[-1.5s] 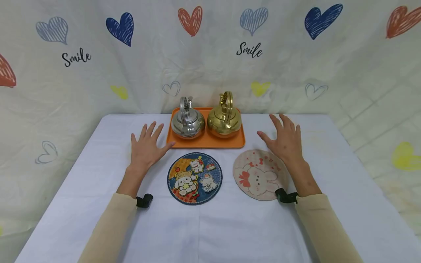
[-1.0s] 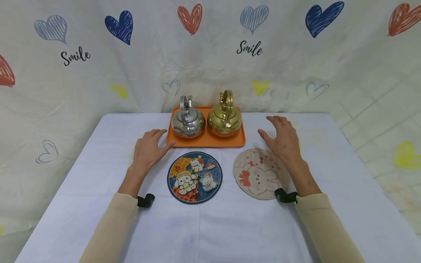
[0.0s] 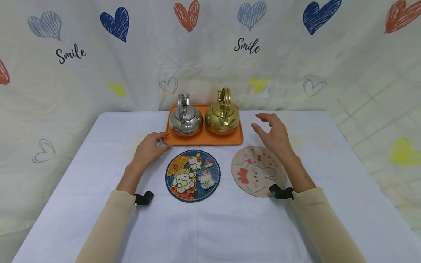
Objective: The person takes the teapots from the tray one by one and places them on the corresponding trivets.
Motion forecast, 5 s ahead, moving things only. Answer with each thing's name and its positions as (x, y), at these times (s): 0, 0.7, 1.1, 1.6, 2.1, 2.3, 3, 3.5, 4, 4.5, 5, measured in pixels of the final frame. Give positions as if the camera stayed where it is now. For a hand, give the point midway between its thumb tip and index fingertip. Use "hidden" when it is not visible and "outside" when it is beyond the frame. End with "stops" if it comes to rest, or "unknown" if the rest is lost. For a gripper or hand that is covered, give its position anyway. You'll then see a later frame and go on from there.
right hand: (261, 120) (255, 119) (251, 117) (247, 114) (245, 112) (244, 111) (237, 109) (236, 107) (234, 107) stops

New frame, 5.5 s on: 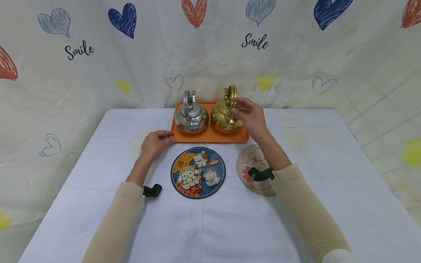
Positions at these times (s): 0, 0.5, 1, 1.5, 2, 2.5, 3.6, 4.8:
gold teapot: (228, 115) (228, 118) (230, 117) (233, 117) (236, 119) (240, 121) (248, 125) (257, 132)
right hand: (238, 104) (237, 106) (240, 106) (244, 106) (248, 106) (252, 110) (260, 114) (271, 119)

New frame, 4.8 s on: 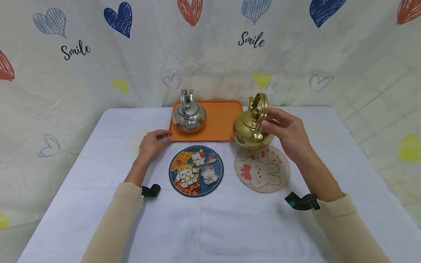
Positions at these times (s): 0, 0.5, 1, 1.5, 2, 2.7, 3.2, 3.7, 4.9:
gold teapot: (253, 130) (257, 134) (260, 138) (263, 142) (264, 145) (265, 151) (265, 153) (264, 156) (264, 159)
right hand: (267, 117) (271, 122) (275, 127) (278, 130) (280, 134) (282, 139) (282, 143) (282, 150) (293, 144)

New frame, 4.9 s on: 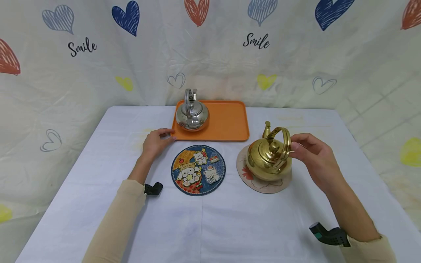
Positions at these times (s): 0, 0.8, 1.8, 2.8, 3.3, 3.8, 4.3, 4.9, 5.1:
right hand: (297, 145) (301, 119) (275, 109) (252, 107) (242, 110) (235, 110) (226, 111) (215, 112) (213, 113)

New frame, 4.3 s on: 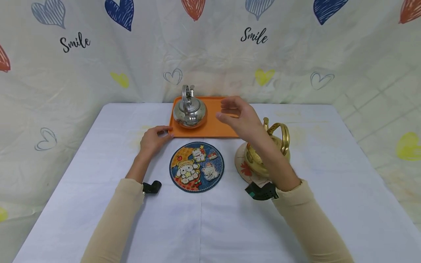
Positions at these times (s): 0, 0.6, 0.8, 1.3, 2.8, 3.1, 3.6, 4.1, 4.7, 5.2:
right hand: (224, 108) (212, 109) (211, 109) (205, 110) (192, 107) (191, 107) (191, 105) (191, 105) (192, 104) (196, 103)

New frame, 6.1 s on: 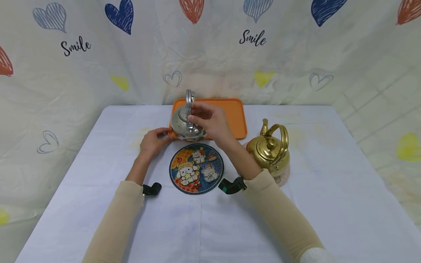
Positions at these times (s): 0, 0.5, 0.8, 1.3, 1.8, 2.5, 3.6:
silver teapot: (188, 123) (190, 128) (192, 131) (193, 138) (194, 146) (193, 157) hidden
right hand: (194, 111) (196, 116) (197, 121) (198, 128) (200, 135) (196, 147) unknown

